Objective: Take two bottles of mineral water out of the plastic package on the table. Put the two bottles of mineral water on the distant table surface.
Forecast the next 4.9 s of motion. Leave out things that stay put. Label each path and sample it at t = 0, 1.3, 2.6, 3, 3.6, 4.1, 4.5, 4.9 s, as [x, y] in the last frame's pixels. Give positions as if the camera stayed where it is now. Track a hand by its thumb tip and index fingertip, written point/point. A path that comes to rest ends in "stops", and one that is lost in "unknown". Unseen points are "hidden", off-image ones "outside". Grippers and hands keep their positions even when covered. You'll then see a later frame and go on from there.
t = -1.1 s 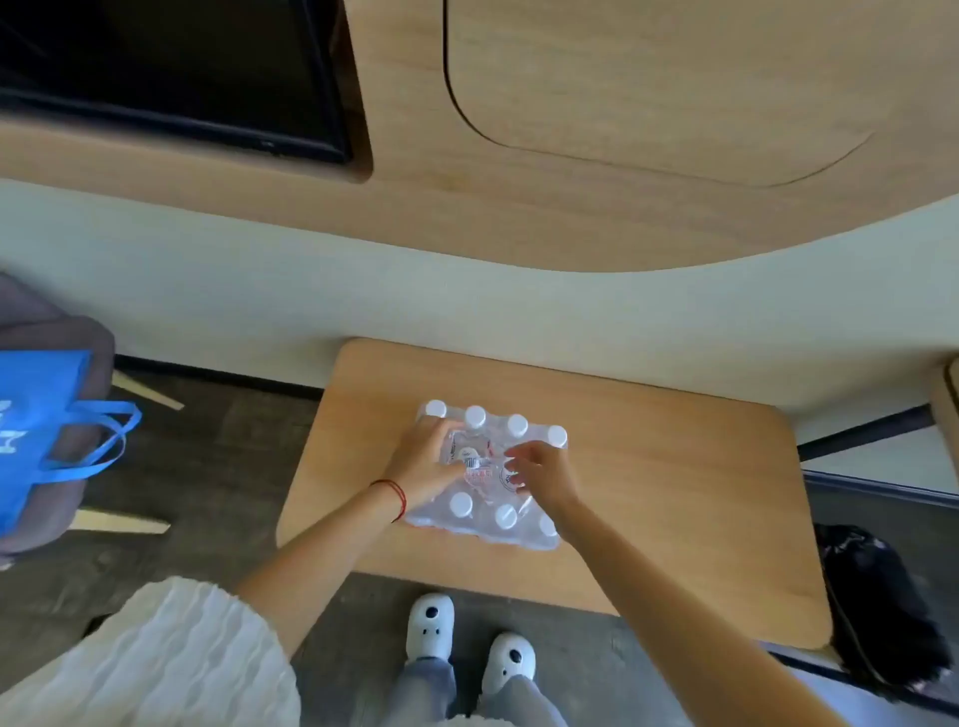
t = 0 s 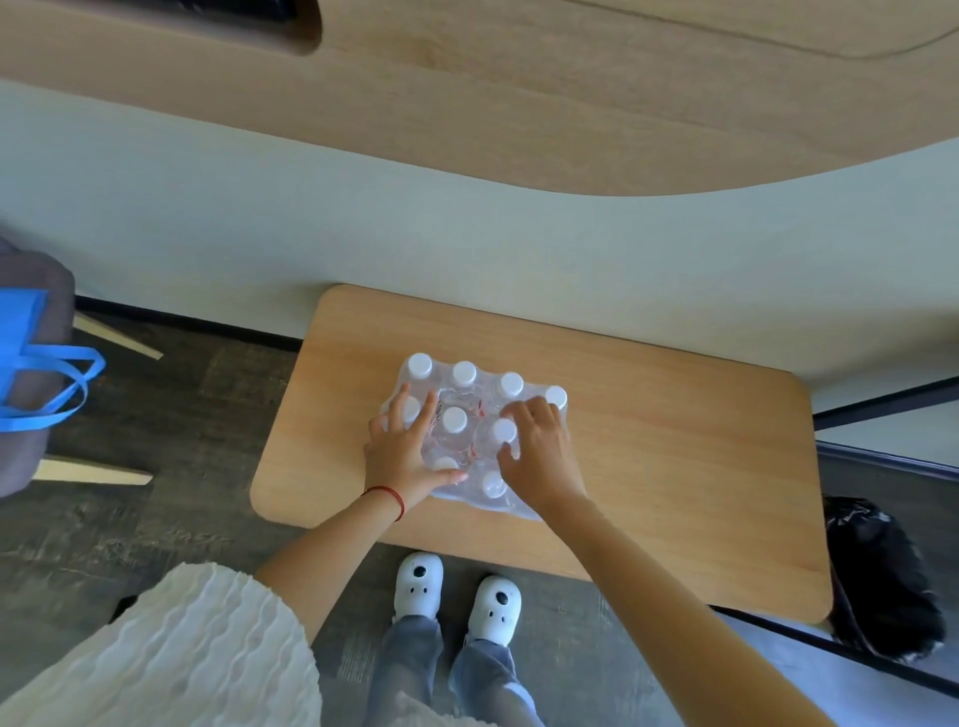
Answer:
clear water bottle with white cap: [502, 442] [456, 399] [391, 414] [504, 400] outside outside outside outside
clear water bottle with white cap: [454, 429] hidden [498, 389] [685, 479] outside hidden hidden hidden
plastic-wrapped pack of water bottles: [474, 436] [489, 457] [489, 457] [489, 457] [489, 457] hidden hidden hidden
left hand: [466, 472]/[434, 386] [490, 442]/[493, 388] [430, 441]/[431, 384] [555, 420]/[548, 375] outside outside outside outside
right hand: [510, 442]/[505, 410] [445, 316]/[493, 311] [531, 339]/[528, 327] [810, 268]/[727, 324] unknown

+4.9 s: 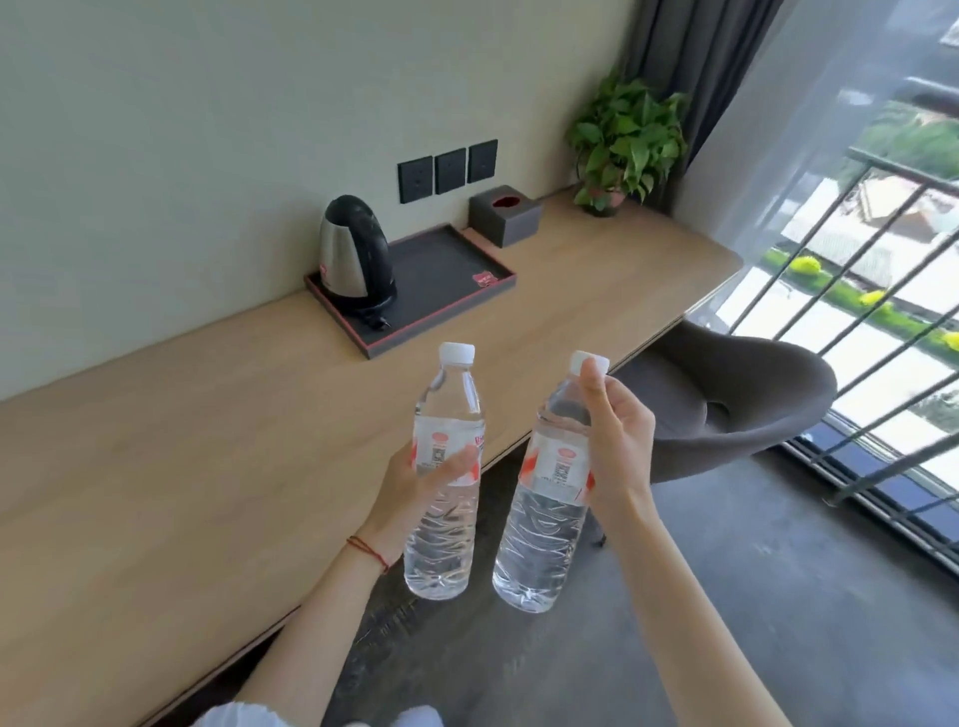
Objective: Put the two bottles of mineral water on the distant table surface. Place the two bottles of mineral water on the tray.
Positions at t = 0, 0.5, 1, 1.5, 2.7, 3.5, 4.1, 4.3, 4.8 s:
clear water bottle with white cap: [445, 475] [526, 344] [543, 288] [511, 302] [521, 279] [513, 278] [514, 273] [501, 246] [430, 200]
clear water bottle with white cap: [551, 486] [608, 333] [593, 257] [557, 262] [538, 254] [448, 196] stops
left hand: [476, 455]/[475, 441] [549, 329]/[539, 326] [567, 272]/[540, 275] [539, 303]/[500, 298] [521, 263]/[521, 259] [513, 257]/[507, 266] [521, 271]/[510, 258] [502, 235]/[487, 225] [431, 180]/[412, 182]
right hand: [583, 363]/[564, 389] [623, 247]/[604, 274] [588, 198]/[581, 223] [543, 245]/[541, 240] [520, 229]/[523, 220] [444, 164]/[437, 159] [438, 164]/[432, 159] stops

